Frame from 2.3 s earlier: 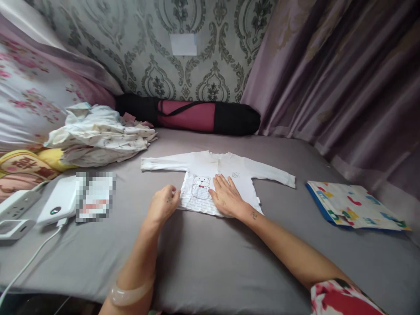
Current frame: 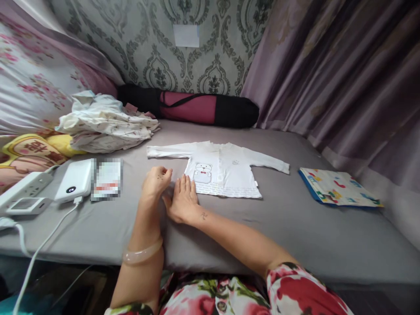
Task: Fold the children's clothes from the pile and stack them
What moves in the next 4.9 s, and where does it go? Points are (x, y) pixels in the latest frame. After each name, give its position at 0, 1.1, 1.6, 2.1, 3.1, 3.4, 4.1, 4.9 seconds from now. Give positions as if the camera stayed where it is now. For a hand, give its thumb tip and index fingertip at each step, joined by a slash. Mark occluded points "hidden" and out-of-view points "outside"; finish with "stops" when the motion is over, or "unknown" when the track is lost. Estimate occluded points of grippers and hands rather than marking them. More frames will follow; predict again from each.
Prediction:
left hand: (172, 170)/(171, 177) (182, 184)/(188, 181) (182, 180)/(187, 181) (201, 160)/(204, 162) (205, 141)/(204, 142) (210, 148)/(209, 143) (227, 180)/(227, 170) (231, 186)/(226, 173)
right hand: (164, 197)/(179, 180) (190, 182)/(193, 169) (180, 212)/(174, 201) (224, 170)/(218, 166) (232, 143)/(231, 144) (234, 150)/(233, 144) (232, 178)/(230, 167) (232, 176)/(234, 165)

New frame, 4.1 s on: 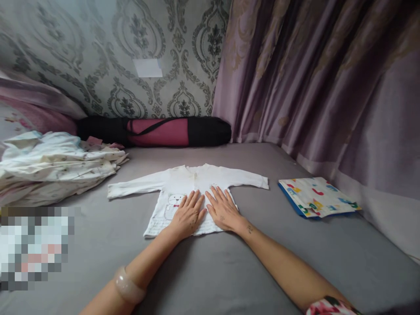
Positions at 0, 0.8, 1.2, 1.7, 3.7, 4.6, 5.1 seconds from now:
white baby shirt with bear print: (196, 196) (196, 196) (196, 196) (196, 196) (201, 198) (205, 196) (199, 197)
left hand: (204, 210)/(204, 197) (209, 217)/(203, 201) (207, 217)/(204, 203) (208, 218)/(203, 203) (221, 178)/(224, 171) (229, 186)/(224, 169) (206, 166)/(203, 163)
right hand: (208, 207)/(206, 193) (209, 205)/(211, 190) (212, 202)/(216, 190) (207, 176)/(213, 168) (259, 170)/(260, 170) (231, 152)/(232, 154) (224, 155)/(225, 156)

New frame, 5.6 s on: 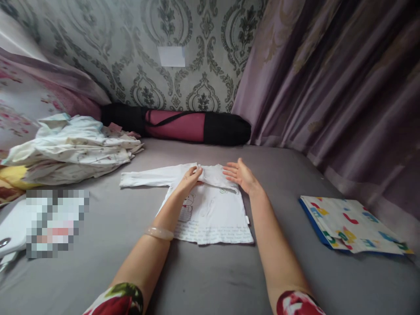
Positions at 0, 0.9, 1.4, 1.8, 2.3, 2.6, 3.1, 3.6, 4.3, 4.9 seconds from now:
right hand: (239, 159)/(226, 164) (224, 178)/(231, 170) (224, 178)/(232, 170) (223, 177)/(231, 170) (215, 180)/(218, 171) (211, 177)/(215, 169) (190, 180)/(195, 171) (183, 171)/(188, 163) (165, 180)/(171, 172) (171, 187)/(162, 187)

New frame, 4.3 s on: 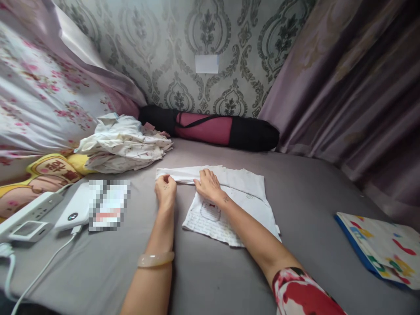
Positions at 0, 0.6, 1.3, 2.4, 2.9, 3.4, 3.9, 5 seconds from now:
left hand: (169, 178)/(169, 176) (163, 172)/(155, 176) (160, 171)/(159, 165) (159, 167)/(158, 165) (162, 168)/(161, 166) (173, 160)/(171, 159) (207, 157)/(204, 158) (209, 182)/(210, 171)
right hand: (195, 179)/(199, 172) (199, 187)/(191, 185) (207, 165)/(206, 165) (182, 178)/(186, 168) (172, 179)/(176, 170) (183, 176)/(184, 168) (225, 166)/(218, 167) (243, 179)/(240, 176)

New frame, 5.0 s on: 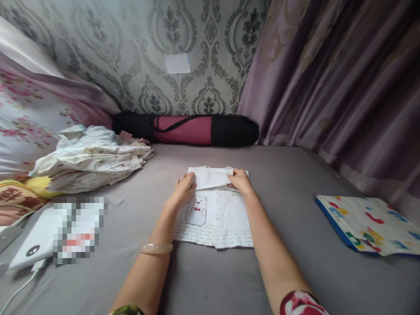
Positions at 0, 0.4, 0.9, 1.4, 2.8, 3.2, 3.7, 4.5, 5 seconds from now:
left hand: (194, 185)/(195, 174) (195, 182)/(195, 172) (193, 187)/(195, 177) (200, 177)/(202, 169) (207, 178)/(203, 170) (203, 179)/(198, 171) (209, 202)/(208, 185) (208, 274)/(221, 255) (174, 228)/(171, 217)

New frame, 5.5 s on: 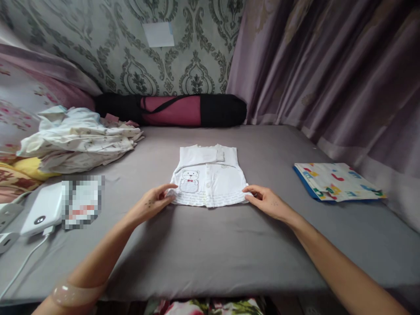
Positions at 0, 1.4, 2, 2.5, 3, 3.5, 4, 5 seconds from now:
white baby shirt with bear print: (209, 176) (210, 159) stops
left hand: (174, 197)/(177, 189) (185, 150)/(187, 151) (183, 150)/(182, 145) (182, 151)/(186, 148) (202, 150)/(202, 143) (208, 157)/(207, 149) (206, 155)/(206, 149) (197, 154)/(196, 147)
right hand: (247, 197)/(242, 193) (235, 152)/(232, 151) (238, 150)/(240, 143) (238, 152)/(233, 148) (219, 151)/(219, 142) (210, 157)/(208, 148) (211, 155)/(210, 147) (220, 153)/(221, 146)

